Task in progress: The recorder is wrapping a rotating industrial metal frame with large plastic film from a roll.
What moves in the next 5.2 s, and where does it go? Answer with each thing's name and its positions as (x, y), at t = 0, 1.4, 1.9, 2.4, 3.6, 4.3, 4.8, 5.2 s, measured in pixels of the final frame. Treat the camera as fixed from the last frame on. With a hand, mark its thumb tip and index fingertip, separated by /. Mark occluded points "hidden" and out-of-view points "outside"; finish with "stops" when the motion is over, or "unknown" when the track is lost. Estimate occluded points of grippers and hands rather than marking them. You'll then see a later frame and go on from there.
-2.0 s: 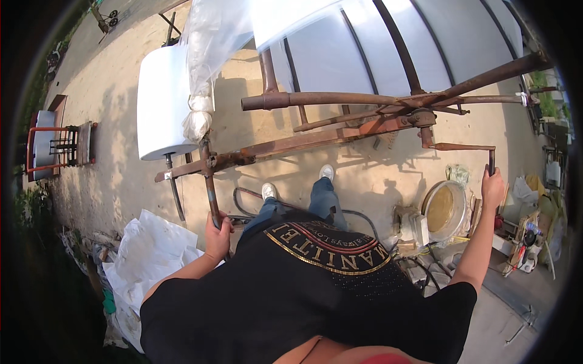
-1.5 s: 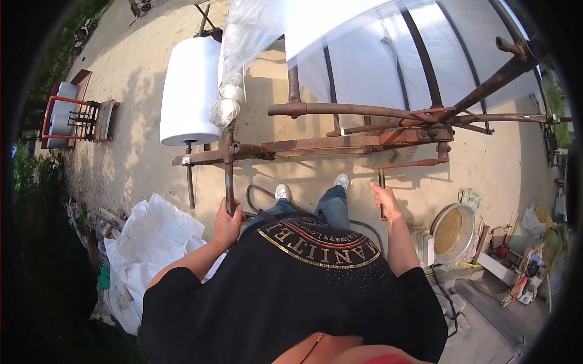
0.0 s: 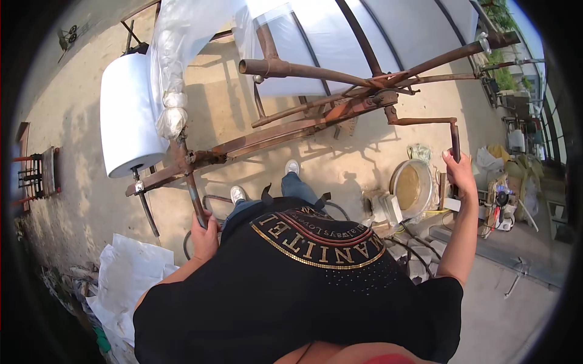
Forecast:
rusty metal winding frame with crank: (381, 86) (378, 91) (377, 88) (384, 89) (397, 102) (355, 80) (371, 87) (398, 95)
left hand: (214, 215)/(211, 212) (210, 216)/(208, 214) (211, 215)/(209, 214) (212, 210)/(210, 209) (197, 214)/(189, 219) (189, 217)/(183, 221) stops
right hand: (445, 152)/(449, 159) (442, 136)/(446, 141) (328, 158)/(333, 163) (453, 135)/(461, 136) (415, 166)/(400, 143) (392, 145)/(396, 147) (321, 176)/(324, 181) (436, 165)/(424, 159)

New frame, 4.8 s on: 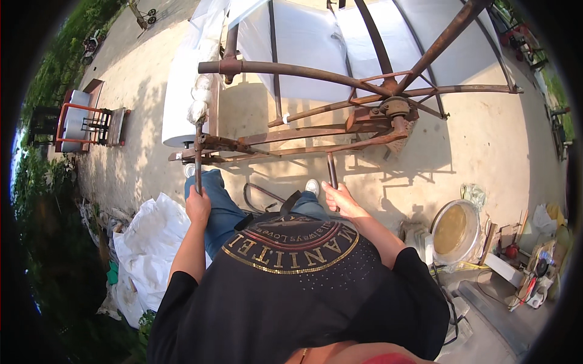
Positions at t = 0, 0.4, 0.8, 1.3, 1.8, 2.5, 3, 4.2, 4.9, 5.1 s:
rusty metal winding frame with crank: (394, 96) (383, 94) (403, 101) (398, 97) (396, 97) (404, 101) (410, 106) (410, 102) (402, 107) (403, 106)
left hand: (204, 187)/(198, 189) (202, 189)/(197, 192) (209, 187)/(204, 190) (206, 187)/(201, 189) (208, 187)/(201, 187) (211, 189)/(206, 192) (213, 189)/(208, 192) (215, 186)/(210, 189) (210, 178)/(200, 181) (187, 95)/(180, 90)
right hand: (326, 182)/(330, 188) (427, 186)/(418, 177) (470, 169)/(479, 169) (389, 167)/(394, 173) (323, 172)/(328, 182) (475, 170)/(479, 179) (439, 176)/(444, 173) (376, 179)/(384, 171) stops

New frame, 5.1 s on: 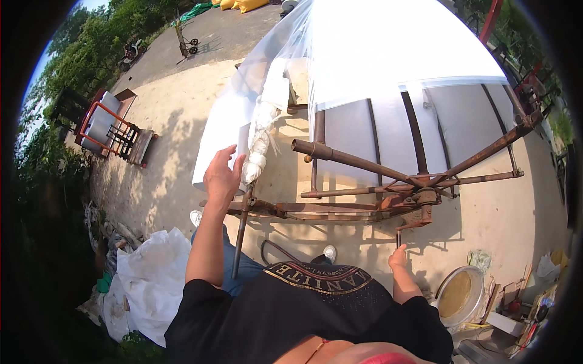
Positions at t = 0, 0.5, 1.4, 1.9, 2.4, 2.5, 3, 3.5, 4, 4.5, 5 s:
rusty metal winding frame with crank: (424, 185) (421, 191) (411, 186) (411, 186) (423, 186) (423, 187) (426, 188) (425, 187) (421, 190) (408, 174) (419, 187)
large translucent plastic film: (392, 59) (394, 47) (419, 38) (412, 57) (365, 72) (368, 71) (361, 66) (376, 68) (373, 85) (359, 83) (348, 80)
left hand: (246, 157)/(238, 150) (342, 18)/outside (367, 30)/(373, 25) (304, 105)/(297, 93) (235, 88)/(232, 76) (250, 96)/(240, 83) (265, 124)/(265, 117) (281, 147)/(277, 139) (283, 174)/(279, 168) (279, 149)/(271, 148) (288, 147)/(285, 143)
right hand: (394, 255)/(403, 246) (395, 255)/(402, 248) (396, 253)/(403, 246) (406, 253)/(413, 245) (409, 253)/(416, 244) (408, 252)/(415, 243) (409, 252)/(413, 246) (413, 252)/(419, 245) (410, 251)/(417, 244) (399, 246)/(404, 245) (409, 246)/(415, 242)

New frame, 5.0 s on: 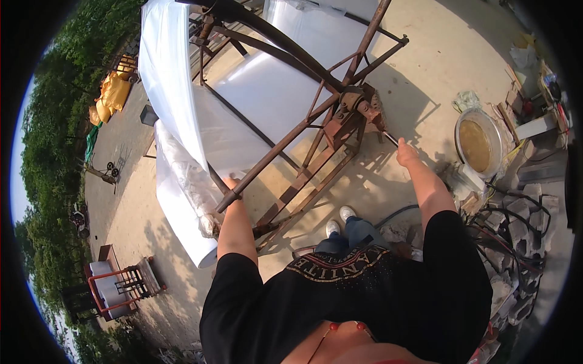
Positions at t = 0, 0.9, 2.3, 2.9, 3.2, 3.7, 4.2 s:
rusty metal winding frame with crank: (346, 96) (272, 136) (273, 29) stops
large translucent plastic film: (187, 91) (204, 36) (204, 36) (257, 41) (254, 26) (250, 14) (258, 6)
left hand: (218, 180)/(214, 179) (374, 153)/(357, 164) (382, 29)/(374, 29) outside/(286, 14) outside outside outside
right hand: (390, 147)/(391, 139) (393, 177)/(379, 162) outside/(348, 0) outside outside outside outside

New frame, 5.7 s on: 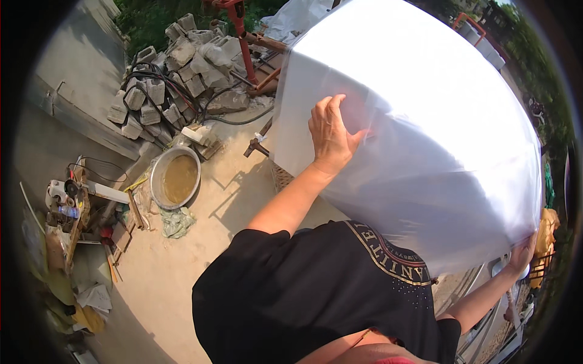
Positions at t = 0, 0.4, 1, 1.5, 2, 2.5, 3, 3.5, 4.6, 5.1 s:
large translucent plastic film: (410, 141) (412, 137) (405, 140) (397, 134) (427, 126) (423, 128) (418, 128) (412, 126) (413, 117) (407, 151)
left hand: (370, 129)/(343, 98) (331, 103)/(327, 112) (274, 63)/(266, 68) (301, 90)/(305, 103) (283, 41)/(276, 55) (282, 50)/(285, 63) (299, 36)/(297, 48) (314, 24)/(312, 38) (346, 169)/(378, 131) (365, 152)/(398, 111)
right hand: (535, 232)/(533, 221) (532, 239)/(529, 228) (525, 217)/(521, 214) (519, 218)/(515, 218) (532, 198)/(515, 192) (501, 212)/(497, 216) (503, 190)/(502, 199) (522, 178)/(517, 182) (475, 209)/(489, 211) (436, 212)/(457, 201)

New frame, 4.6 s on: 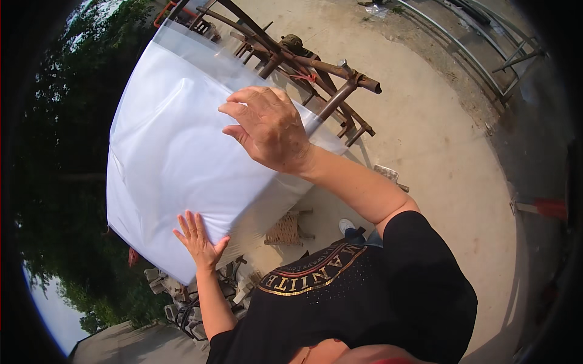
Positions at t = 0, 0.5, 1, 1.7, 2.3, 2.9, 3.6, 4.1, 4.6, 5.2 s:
large translucent plastic film: (196, 155) (213, 186) (248, 209) (188, 178) (177, 186) (225, 164) (241, 188) (264, 202) (272, 207) (243, 223)
rusty cleaver: (388, 175) (388, 175) (388, 175) (388, 175) (388, 176) (390, 202) (382, 155) (353, 156) (295, 239) (266, 275)
left hand: (231, 235)/(196, 211) (211, 226)/(173, 205) (192, 200)/(161, 190) (72, 209)/(66, 206) (57, 228)/(55, 218) (146, 192)/(127, 181) (180, 194)/(153, 176) (168, 199)/(159, 186) (163, 232)/(160, 224) (155, 261)/(149, 254)
right hand: (231, 128)/(227, 106) (250, 171)/(237, 142) (341, 159)/(333, 122) (394, 200)/(396, 190) (402, 191)/(402, 185) (389, 227)/(393, 221) (403, 161)/(410, 168) (362, 165)/(372, 170) (310, 236)/(321, 232) (282, 275)/(290, 271)

